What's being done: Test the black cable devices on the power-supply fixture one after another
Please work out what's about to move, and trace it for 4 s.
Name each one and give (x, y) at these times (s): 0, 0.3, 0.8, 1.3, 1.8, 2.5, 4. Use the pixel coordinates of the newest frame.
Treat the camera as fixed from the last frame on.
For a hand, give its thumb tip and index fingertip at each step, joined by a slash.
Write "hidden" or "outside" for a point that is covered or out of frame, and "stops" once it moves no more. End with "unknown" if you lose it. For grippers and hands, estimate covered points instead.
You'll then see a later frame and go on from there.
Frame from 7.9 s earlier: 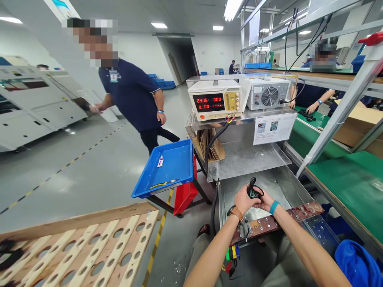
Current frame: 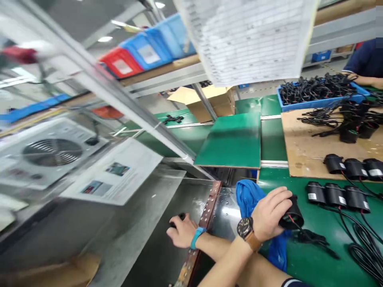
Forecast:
black pump motor with cable: (290, 214) outside outside outside outside outside (154, 269)
black pump head cover: (178, 220) hidden hidden hidden hidden outside hidden
left hand: (290, 217)/(296, 205) outside outside outside outside outside (158, 286)/outside

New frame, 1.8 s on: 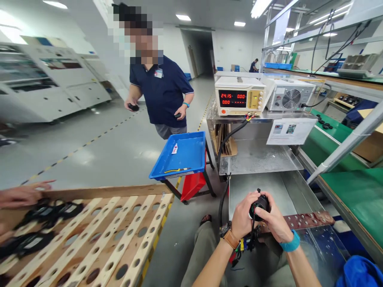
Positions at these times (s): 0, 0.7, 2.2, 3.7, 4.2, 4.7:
black pump motor with cable: (259, 207) (266, 187) (258, 196) (265, 198) (265, 197) (265, 194)
left hand: (264, 216)/(261, 199) (273, 235)/(274, 225) (257, 208)/(257, 214) (258, 208)/(257, 212) (256, 208)/(255, 214) (258, 206)/(257, 212)
right hand: (258, 208)/(260, 194) (269, 183)/(262, 181) (257, 197)/(256, 194) (258, 194)/(260, 196) (257, 191)/(258, 194) (259, 189)/(258, 191)

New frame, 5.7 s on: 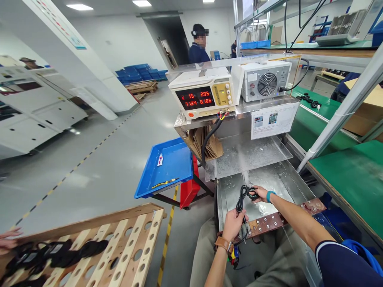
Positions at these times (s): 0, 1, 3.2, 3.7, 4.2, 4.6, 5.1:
black pump motor with cable: (253, 194) (252, 191) (243, 179) (243, 190) (249, 192) (248, 192) (244, 193)
black pump head cover: hidden hidden (261, 196) (259, 190) (262, 188) (260, 189) (255, 188)
left hand: (246, 209)/(246, 214) (242, 190)/(242, 190) (251, 187)/(248, 176) (240, 186)/(239, 189) (242, 190)/(243, 195) (247, 192)/(245, 192) (240, 193)/(240, 195)
right hand: (250, 192)/(250, 189) (249, 186)/(250, 188) (265, 182)/(259, 192) (266, 180)/(259, 184) (264, 187)/(261, 180) (254, 194)/(258, 181) (255, 190)/(258, 178)

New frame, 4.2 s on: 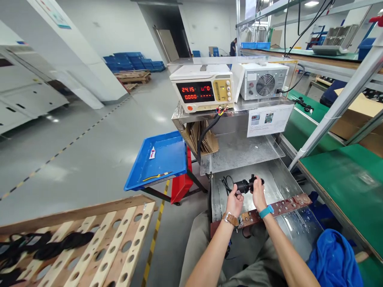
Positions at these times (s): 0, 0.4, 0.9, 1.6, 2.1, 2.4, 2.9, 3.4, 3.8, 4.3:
black pump head cover: (255, 183) (253, 183) (249, 182) (246, 185) (251, 185) stops
right hand: (257, 181)/(255, 176) (248, 187)/(252, 176) (249, 184)/(252, 173) (247, 187)/(247, 178) (250, 186)/(252, 181) (251, 187)/(252, 180) stops

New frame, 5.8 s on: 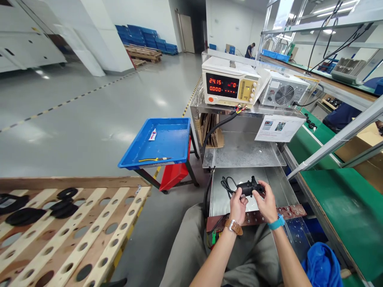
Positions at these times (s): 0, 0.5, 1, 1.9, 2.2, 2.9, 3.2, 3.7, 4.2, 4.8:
black pump motor with cable: (245, 189) (244, 191) (243, 189) (243, 191) (248, 194) (236, 192) (233, 193) (234, 194) (236, 197) (237, 199)
black pump head cover: (257, 187) (261, 186) (263, 180) (260, 177) (259, 177) (250, 186) (243, 190) (243, 192) hidden hidden
left hand: (240, 188)/(241, 193) (237, 189)/(239, 194) (237, 187)/(239, 193) (241, 188)/(240, 192) (247, 191)/(241, 190) (237, 190)/(230, 187) (238, 192)/(231, 188) (239, 197)/(227, 191) (243, 203)/(232, 190) (245, 202)/(231, 192)
right hand: (255, 191)/(258, 183) (259, 188)/(261, 183) (257, 182)/(262, 173) unknown

